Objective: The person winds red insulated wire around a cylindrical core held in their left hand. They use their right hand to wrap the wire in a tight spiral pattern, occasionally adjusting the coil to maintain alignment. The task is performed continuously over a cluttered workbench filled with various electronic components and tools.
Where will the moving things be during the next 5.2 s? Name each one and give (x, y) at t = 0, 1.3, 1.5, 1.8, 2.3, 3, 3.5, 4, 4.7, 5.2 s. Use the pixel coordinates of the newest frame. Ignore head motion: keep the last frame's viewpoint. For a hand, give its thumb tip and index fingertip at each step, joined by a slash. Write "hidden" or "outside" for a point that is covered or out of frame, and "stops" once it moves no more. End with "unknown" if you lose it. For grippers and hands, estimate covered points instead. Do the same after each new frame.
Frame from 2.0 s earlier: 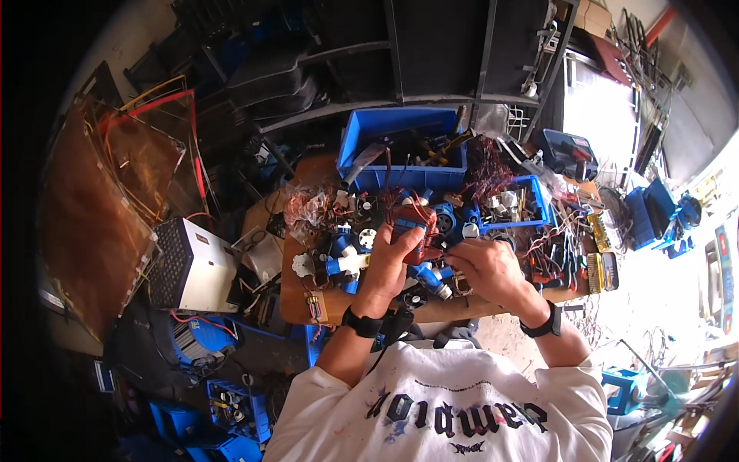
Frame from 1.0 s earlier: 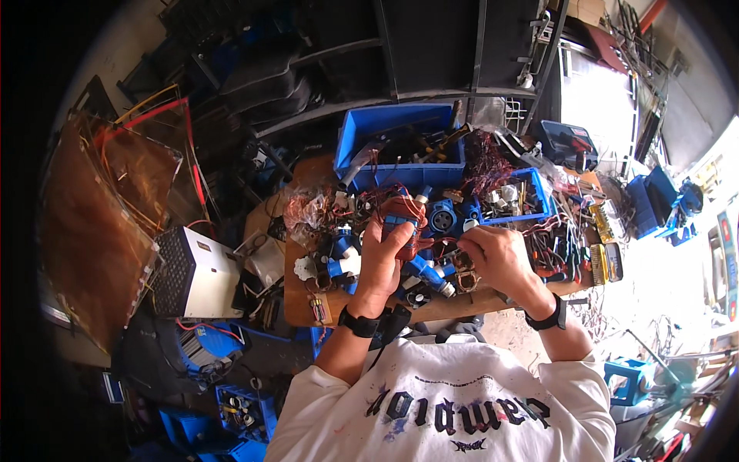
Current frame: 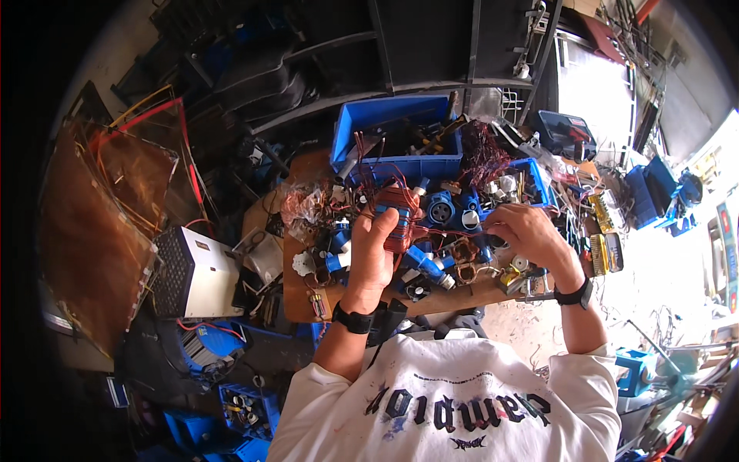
copper-wound toroidal coil: (395, 217) (404, 217) (393, 213) (397, 217) (422, 218) (389, 205) (399, 206) (413, 211) (424, 209) (430, 207)
long red wire strand: (456, 232) (442, 231) (442, 227) (449, 226) (443, 221) (455, 228) (448, 220) (441, 224) (455, 96) (462, 126)
left hand: (393, 211)/(405, 191) (399, 203)/(412, 193) (387, 201)/(405, 192) (395, 208)/(400, 191) (423, 208)/(425, 196) (384, 192)/(397, 182) (394, 195)/(411, 184) (420, 203)/(414, 186) (465, 210)/(452, 180) (448, 220)/(419, 180)
right hand: (494, 231)/(494, 228) (456, 232)/(459, 228) (468, 230)/(469, 225) (477, 229)/(478, 227) (443, 230)/(445, 228) (491, 240)/(489, 237) (468, 226)/(468, 225) (454, 232)/(452, 223) (428, 195)/(419, 187) (487, 111)/(482, 107)

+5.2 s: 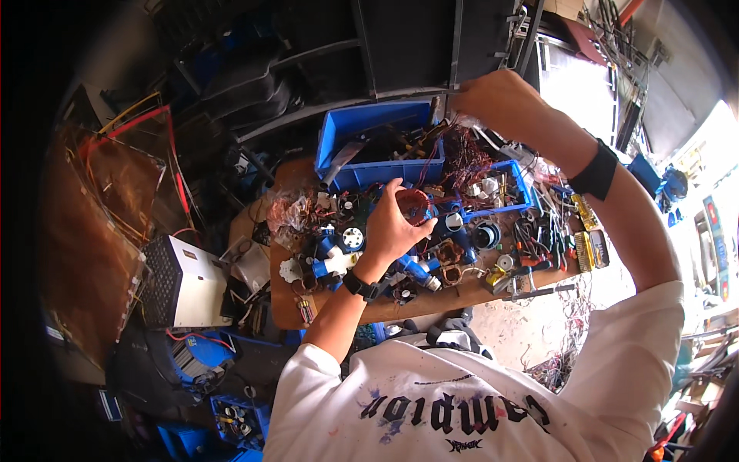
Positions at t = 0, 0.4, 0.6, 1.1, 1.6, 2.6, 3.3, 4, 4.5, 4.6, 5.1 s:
copper-wound toroidal coil: (413, 208) (401, 210) (400, 210) (406, 212) (414, 208) (344, 219) (324, 207) (327, 212) (309, 225) (307, 226) (324, 210)
long red wire strand: (442, 127) (448, 99) (448, 102) (447, 104) (423, 172) (480, 172) (448, 176) (424, 171) (410, 179) (406, 176) (416, 167)
left hand: (432, 220)/(402, 181) (422, 221)/(391, 185) (418, 223)/(387, 187) (420, 225)/(409, 196) (423, 220)/(412, 187) (354, 214)/(349, 210) (318, 194)/(322, 193) (330, 198)/(324, 196) (292, 214)/(307, 207) (281, 216)/(303, 205) (275, 219)/(321, 173)
right hand: (466, 112)/(461, 109) (496, 86)/(491, 80) (504, 86)/(501, 81) (503, 99)/(500, 93) (436, 165)/(431, 155) (617, 109)/(610, 110) (585, 144)/(573, 144) (487, 118)/(501, 75) (492, 161)/(507, 154) (494, 155)/(511, 153) (494, 154)/(506, 160)

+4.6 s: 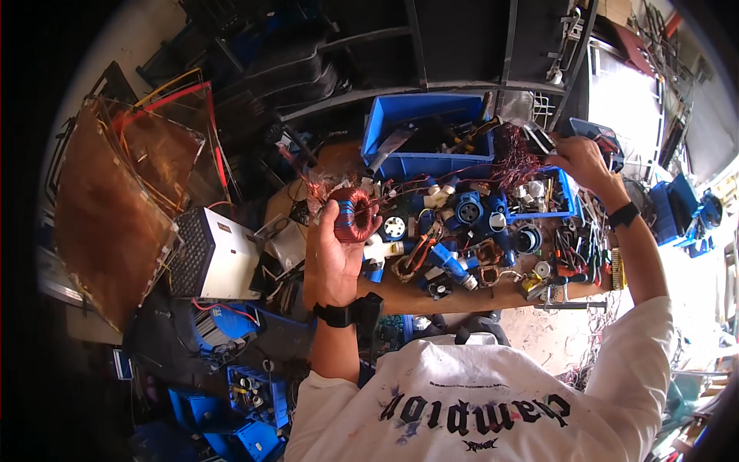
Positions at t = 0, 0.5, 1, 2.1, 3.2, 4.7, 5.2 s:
copper-wound toroidal coil: (352, 215) (374, 203) (419, 217) (510, 213) (559, 216) (536, 209) (542, 207)
long red wire strand: (456, 172) (466, 164) (475, 183) (518, 197) (564, 180) (546, 205) (545, 208)
left hand: (326, 203)/(349, 192) (321, 207)/(373, 163) (375, 218)/(404, 181) (534, 206)/(507, 192) (588, 231)/(542, 185) (551, 201)/(535, 185) (558, 202)/(541, 185)
right hand: (547, 162)/(563, 161) (546, 160)/(556, 167) (553, 185)/(557, 171) (536, 197)/(532, 196) (549, 206)/(541, 208) (555, 202)/(551, 200) (546, 205)/(544, 204)

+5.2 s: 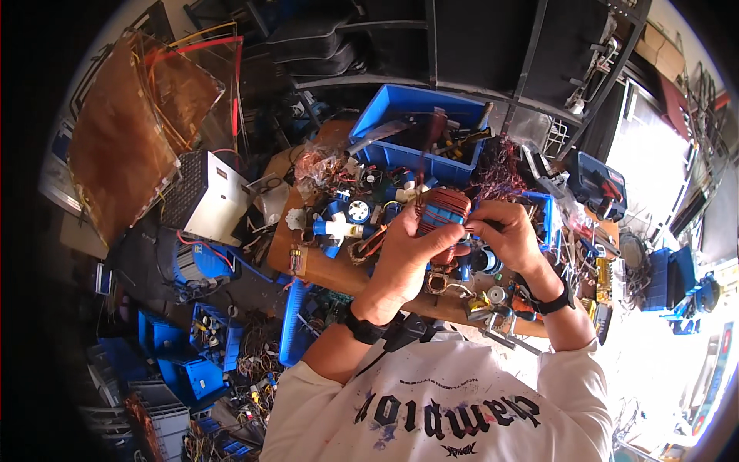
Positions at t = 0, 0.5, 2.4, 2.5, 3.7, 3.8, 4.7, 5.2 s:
copper-wound toroidal coil: (442, 221) (432, 206) (437, 212) (435, 208) (436, 216) (442, 215) (415, 213) (407, 218)
long red wire strand: (469, 226) (468, 216) (462, 219) (458, 214) (460, 218) (463, 219) (461, 215) (451, 215)
left hand: (456, 220)/(456, 199) (445, 205)/(440, 179) (450, 217)/(448, 191) (448, 214)/(445, 189) (450, 222)/(447, 198) (452, 223)/(447, 199) (381, 204)/(422, 190) (377, 200)/(415, 199)
right hand: (471, 223)/(471, 222) (485, 223)/(481, 218) (470, 224)/(466, 218) (470, 223)/(466, 217) (471, 225)/(468, 220) (468, 225)/(466, 220) (486, 229)/(490, 221) (466, 227)/(474, 216)

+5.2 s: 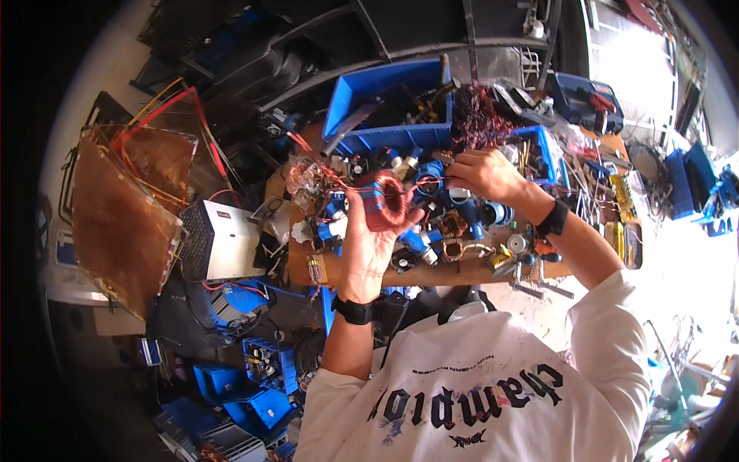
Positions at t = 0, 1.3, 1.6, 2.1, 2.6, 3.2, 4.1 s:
copper-wound toroidal coil: (381, 200) (349, 210) (328, 209) (308, 230) (294, 250) (290, 239) (308, 212)
long red wire strand: (430, 181) (403, 176) (392, 173) (381, 184) (359, 190) (366, 175) (379, 177)
orange-handled pliers: hidden (380, 204) (380, 204) (378, 216) (377, 211) (372, 210) (423, 197)
left hand: (343, 194)/(385, 179) (323, 201)/(347, 195) (300, 200)/(327, 195) (279, 227)/(306, 216) (267, 252)/(289, 238) (261, 242)/(286, 227) (277, 210)/(303, 195)
right hand: (449, 188)/(454, 174) (453, 265)/(455, 260) (444, 265)/(446, 263) (375, 244)/(392, 246) (383, 235)/(386, 242) (382, 217)/(383, 223) (438, 219)/(440, 219)

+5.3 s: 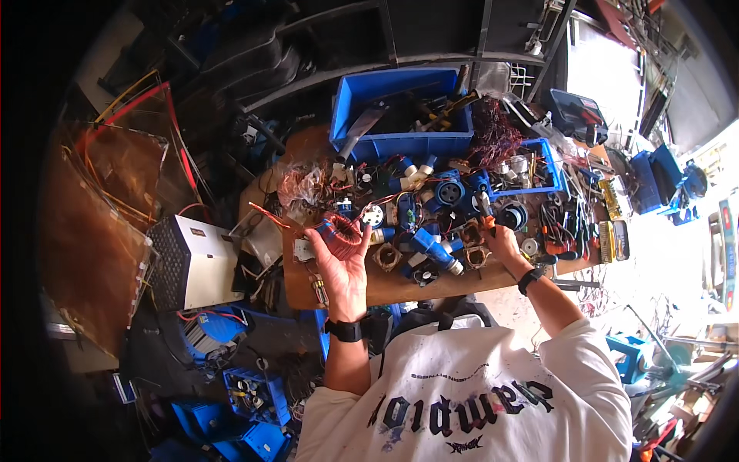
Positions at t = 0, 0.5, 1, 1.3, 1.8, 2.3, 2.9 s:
copper-wound toroidal coil: (339, 234) (341, 237) (385, 225) (398, 222) stops
long red wire strand: (410, 194) (411, 198) (436, 206) (438, 211) (440, 226) (433, 218) (430, 216)
orange-handled pliers: (486, 215) (483, 223) (491, 233) (496, 241) (486, 231) (473, 227) (464, 224)
left hand: (306, 233)/(329, 219) (308, 236)/(332, 222) (365, 215)/(383, 215) (384, 208)/(393, 210) (398, 212)/(397, 216) (406, 219)/(384, 231) (405, 229)/(399, 226)
right hand: (481, 233)/(488, 234) (481, 241)/(486, 241) (489, 254)/(496, 256) (493, 268)/(498, 272) (484, 269)/(489, 273) (476, 265)/(480, 269) (463, 266)/(467, 271)

